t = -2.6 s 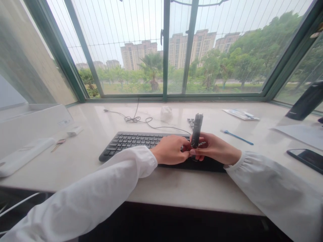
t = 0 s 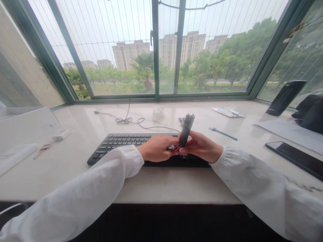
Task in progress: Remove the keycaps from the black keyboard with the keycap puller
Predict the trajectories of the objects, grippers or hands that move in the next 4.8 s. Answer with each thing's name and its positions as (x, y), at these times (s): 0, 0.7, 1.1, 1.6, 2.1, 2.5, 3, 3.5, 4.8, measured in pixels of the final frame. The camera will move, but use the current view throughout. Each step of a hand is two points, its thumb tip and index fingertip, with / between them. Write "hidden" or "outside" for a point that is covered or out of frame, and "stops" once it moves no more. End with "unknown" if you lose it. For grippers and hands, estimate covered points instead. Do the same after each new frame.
black keycap puller with wire loops: (185, 132) (179, 136) (183, 134) (185, 134) (188, 138) (188, 138) (196, 137) (194, 129) hidden
left hand: (175, 152)/(183, 150) (173, 159)/(181, 155) (175, 168)/(183, 153) (181, 164)/(178, 155) (181, 159)/(175, 156) (181, 160)/(174, 156) (181, 159)/(178, 157) (181, 158)/(177, 153) (177, 143)/(178, 142)
right hand: (181, 152)/(179, 142) (175, 153)/(176, 150) (177, 149)/(177, 151) (176, 148)/(179, 149) (177, 149)/(177, 149) (176, 149)/(177, 148) (181, 146)/(182, 145) (182, 141)/(183, 142) unknown

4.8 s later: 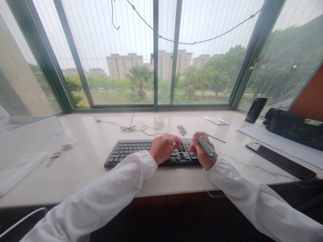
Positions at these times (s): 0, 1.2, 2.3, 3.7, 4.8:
black keycap puller with wire loops: hidden (198, 154) (197, 153) (193, 133) (193, 134)
left hand: (181, 146)/(181, 145) (179, 141)/(181, 137) (183, 143)/(183, 140) (178, 143)/(179, 141) (178, 143)/(179, 141)

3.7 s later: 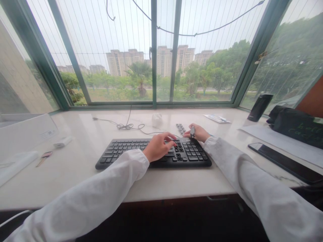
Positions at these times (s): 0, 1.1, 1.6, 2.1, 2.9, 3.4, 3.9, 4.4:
black keycap puller with wire loops: (192, 132) (192, 133) (191, 133) (196, 128) (200, 125) (199, 131) (195, 140) (183, 137)
left hand: (175, 143)/(177, 140) (175, 143)/(177, 141) (175, 143)/(177, 141) (174, 141)/(176, 140) (179, 162)/(177, 142) (172, 146)/(166, 140) (174, 144)/(169, 141) (179, 146)/(173, 152)
right hand: (184, 137)/(190, 130) (185, 137)/(190, 130) (184, 137)/(190, 130) (185, 127)/(193, 126) (184, 131)/(185, 137) (183, 141)/(184, 139) (184, 155)/(186, 154) (180, 152)/(184, 154)

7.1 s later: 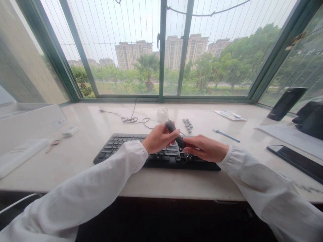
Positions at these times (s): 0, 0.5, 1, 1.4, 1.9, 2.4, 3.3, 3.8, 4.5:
left hand: (180, 132)/(173, 137) (179, 132)/(172, 137) (179, 131)/(172, 136) (180, 132)/(173, 137) (178, 130)/(172, 138) (177, 131)/(172, 137) (176, 133)/(169, 136) (177, 138)/(167, 138) (179, 138)/(169, 138)
right hand: (183, 150)/(191, 152) (182, 151)/(186, 153) (187, 149)/(186, 151) (190, 154)/(188, 151) (188, 156)/(184, 150) stops

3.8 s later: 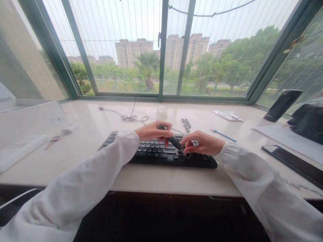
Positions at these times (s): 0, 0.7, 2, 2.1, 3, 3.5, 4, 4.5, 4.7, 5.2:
black keycap puller with wire loops: (172, 138) (172, 139) (175, 133) (175, 134) (201, 132) (201, 130) (222, 145) (210, 148) (207, 147) (205, 147)
left hand: (175, 136)/(165, 136) (177, 136)/(167, 136) (178, 126)/(167, 128) (178, 127)/(168, 129) (178, 163)/(181, 138) (176, 171)/(182, 137) (175, 172)/(184, 141) (185, 161)/(184, 156) (187, 159)/(186, 157) (185, 158)/(185, 158)
right hand: (184, 154)/(180, 148) (184, 154)/(179, 149) (198, 158)/(183, 151) (202, 158)/(183, 151) (193, 150)/(191, 139) (188, 146)/(191, 138) (195, 149)/(203, 150) (187, 154)/(197, 157) (188, 157)/(194, 156) (193, 163)/(192, 161)

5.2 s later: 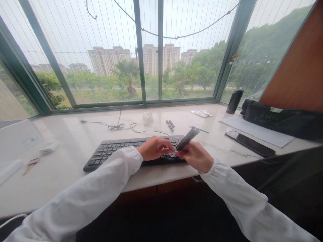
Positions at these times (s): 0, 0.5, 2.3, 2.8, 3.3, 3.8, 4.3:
black keycap puller with wire loops: (185, 141) (187, 146) (184, 138) (183, 138) (174, 135) stops
left hand: (172, 151)/(172, 152) (170, 154)/(171, 155) (169, 150)/(170, 151) (168, 150)/(170, 151) (166, 151)/(167, 150) (166, 151)/(166, 152) (168, 154)/(164, 158)
right hand: (179, 155)/(177, 153) (179, 154)/(177, 154) (175, 154)/(179, 150) (177, 157)/(178, 154) (175, 154)/(173, 151) (172, 154)/(168, 148) (168, 151)/(169, 150)

